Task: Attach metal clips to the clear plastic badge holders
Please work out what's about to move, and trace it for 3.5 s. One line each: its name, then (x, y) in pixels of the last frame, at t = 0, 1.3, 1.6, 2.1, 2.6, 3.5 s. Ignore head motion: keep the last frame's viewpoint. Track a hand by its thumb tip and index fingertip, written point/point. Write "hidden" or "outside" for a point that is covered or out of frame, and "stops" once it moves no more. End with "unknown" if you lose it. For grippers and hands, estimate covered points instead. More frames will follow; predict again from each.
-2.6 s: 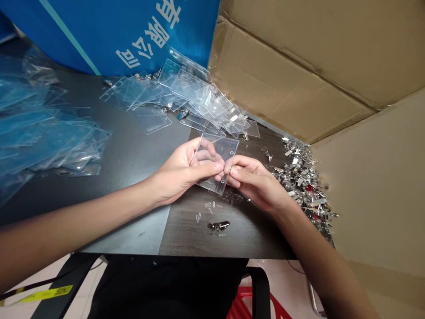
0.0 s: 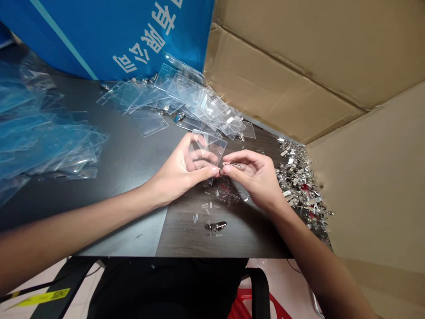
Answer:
clear plastic badge holder: (208, 158) (209, 159) (209, 157) (181, 43) hidden hidden
metal badge clip: (222, 169) (230, 164) (231, 154) hidden hidden hidden
metal badge clip: (217, 226) (217, 226) (217, 226) (217, 226) (217, 226) (219, 201)
left hand: (223, 172)/(204, 148) (224, 167)/(208, 150) (218, 153)/(208, 159) (181, 36)/(181, 51) (221, 221)/(228, 193) (110, 147)/(101, 144)
right hand: (218, 172)/(223, 162) (225, 165)/(229, 160) (229, 156)/(230, 155) (232, 151)/(230, 149) (232, 152)/(228, 150) (212, 213)/(210, 212)

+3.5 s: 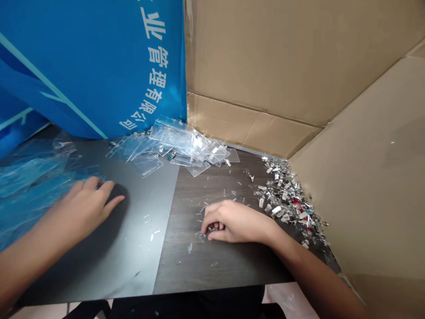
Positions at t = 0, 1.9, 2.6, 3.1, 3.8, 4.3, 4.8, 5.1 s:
metal badge clip: (212, 228) (212, 199) hidden hidden (212, 210) (224, 209) (213, 212) (204, 207)
clear plastic badge holder: hidden (173, 189) (206, 193) (200, 202) (194, 203) (199, 203) stops
left hand: (118, 192)/(110, 189) (149, 171)/(155, 159) (196, 188)/(191, 171) (205, 204)/(200, 189) (194, 202)/(199, 186) (196, 204)/(197, 189) (197, 200)/(193, 184) (199, 201)/(194, 185)
right hand: (208, 241)/(204, 240) (208, 197)/(204, 193) (210, 189)/(205, 198) (201, 204)/(208, 221) (203, 196)/(203, 191) (220, 207)/(214, 191) (201, 209)/(208, 206) (199, 204)/(204, 204)

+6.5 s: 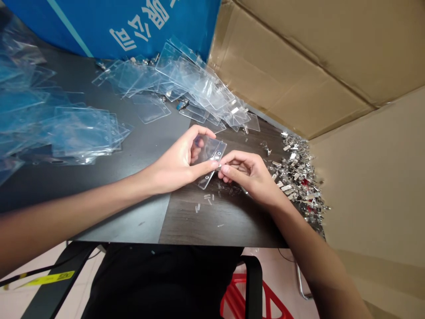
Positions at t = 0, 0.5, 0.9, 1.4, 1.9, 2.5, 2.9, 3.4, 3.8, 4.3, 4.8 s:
metal badge clip: (222, 166) (223, 165) (226, 167) (237, 165) (221, 92) hidden hidden hidden hidden hidden hidden
clear plastic badge holder: (209, 162) (206, 161) (205, 160) (205, 165) (191, 98) (187, 70) hidden hidden hidden hidden hidden
clear plastic badge holder: hidden hidden hidden hidden hidden hidden hidden (59, 46) (223, 137) (216, 168) (214, 167)
metal badge clip: hidden hidden hidden hidden hidden hidden hidden (267, 138) (236, 154) (236, 168) (233, 164)
left hand: (220, 167)/(214, 141) (220, 166)/(211, 141) (220, 166)/(210, 140) (221, 152)/(213, 144) (203, 79)/(184, 87) (145, 72)/(132, 58) (110, 137)/(104, 128) (7, 16)/(31, 67) (219, 115)/(207, 134) (217, 160)/(217, 152) (217, 159)/(211, 135)
right hand: (217, 170)/(219, 170) (218, 169)/(217, 171) (217, 175)/(217, 170) (214, 172)/(226, 173) (223, 147)/(222, 143) (223, 153)/(220, 151) (256, 144)/(251, 143) (269, 144)/(263, 140) (236, 152)/(228, 158) (216, 167)/(221, 178) (224, 168)/(212, 171)

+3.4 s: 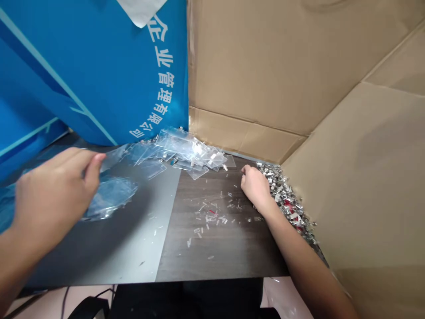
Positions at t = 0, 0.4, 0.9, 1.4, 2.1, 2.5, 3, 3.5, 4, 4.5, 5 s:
clear plastic badge holder: (112, 159) (204, 180) (205, 205) (203, 204) (201, 197) (200, 202) (202, 203) (201, 199) (202, 199) (199, 195) (197, 192)
metal badge clip: (244, 172) (217, 191) (220, 201) (219, 198) (218, 194) (214, 190) (212, 200) (211, 197) (211, 197) (211, 200) (216, 196)
left hand: (98, 158)/(97, 171) (194, 169)/(190, 181) (200, 198)/(199, 192) (200, 198)/(196, 180) (195, 198)/(195, 182) (195, 201)/(196, 182) (198, 201)/(193, 192) (200, 196)/(187, 191) (204, 198)/(198, 184) (202, 203)/(192, 177) (200, 199)/(188, 175)
right hand: (246, 176)/(242, 173) (214, 189)/(210, 195) (199, 204)/(205, 212) (202, 203)/(195, 207) (208, 193)/(202, 189) (208, 193)/(199, 187) (200, 202)/(198, 201) (199, 203)/(201, 195) (198, 210)/(199, 195) (200, 206)/(200, 194) (197, 207)/(203, 194)

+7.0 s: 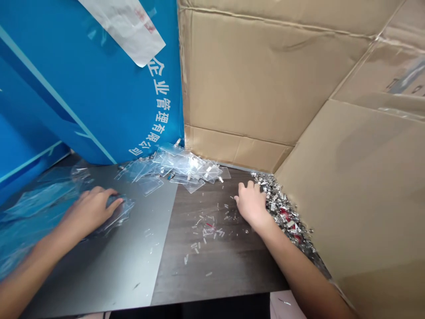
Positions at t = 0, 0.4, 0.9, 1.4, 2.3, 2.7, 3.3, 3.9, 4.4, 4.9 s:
clear plastic badge holder: (117, 208) (118, 199) (173, 195) (197, 212) (202, 210) (203, 210) (199, 206) (197, 206) (192, 207) (190, 211)
metal badge clip: hidden hidden (219, 197) (214, 209) hidden hidden hidden hidden (211, 205) (204, 209)
left hand: (123, 196)/(116, 197) (117, 200)/(120, 194) (176, 183)/(175, 185) (193, 194)/(196, 197) (199, 211)/(196, 217) (204, 215)/(199, 207) (195, 216)/(198, 200) (192, 209)/(194, 200) (191, 207)/(190, 198) (190, 211)/(191, 201)
right hand: (238, 196)/(240, 190) (253, 194)/(244, 190) (216, 196)/(216, 193) (207, 201)/(208, 207) (207, 207)/(203, 213) (204, 208)/(203, 216) (200, 216)/(199, 220) (199, 215)/(193, 215) (214, 210)/(202, 209) (203, 205)/(201, 204)

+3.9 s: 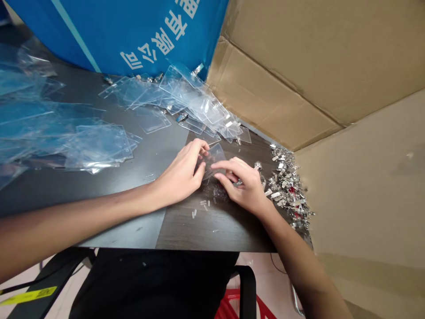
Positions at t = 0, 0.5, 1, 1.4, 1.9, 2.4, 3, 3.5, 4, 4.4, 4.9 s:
clear plastic badge holder: (214, 162) (206, 161) (202, 165) (210, 167) (210, 163) (212, 162) (212, 158) (210, 155) (205, 156) (192, 74) hidden
metal badge clip: hidden (231, 165) (223, 168) (224, 174) (218, 175) (215, 177) (221, 176) (221, 172) (220, 166) hidden hidden
left hand: (205, 164)/(209, 154) (205, 161)/(206, 151) (202, 165)/(207, 155) (208, 167)/(204, 154) (211, 159)/(203, 151) (215, 163)/(205, 153) (216, 172)/(210, 142) (217, 171)/(207, 137) (203, 144)/(199, 150) (191, 75)/(181, 76) unknown
right hand: (217, 174)/(210, 171) (232, 172)/(221, 167) (223, 164)/(219, 161) (216, 167)/(221, 175) (213, 176)/(213, 178) (205, 180)/(214, 187) (208, 185)/(211, 179) (213, 176)/(211, 179) (218, 166)/(212, 167) (223, 158)/(220, 150) (231, 157)/(227, 152)

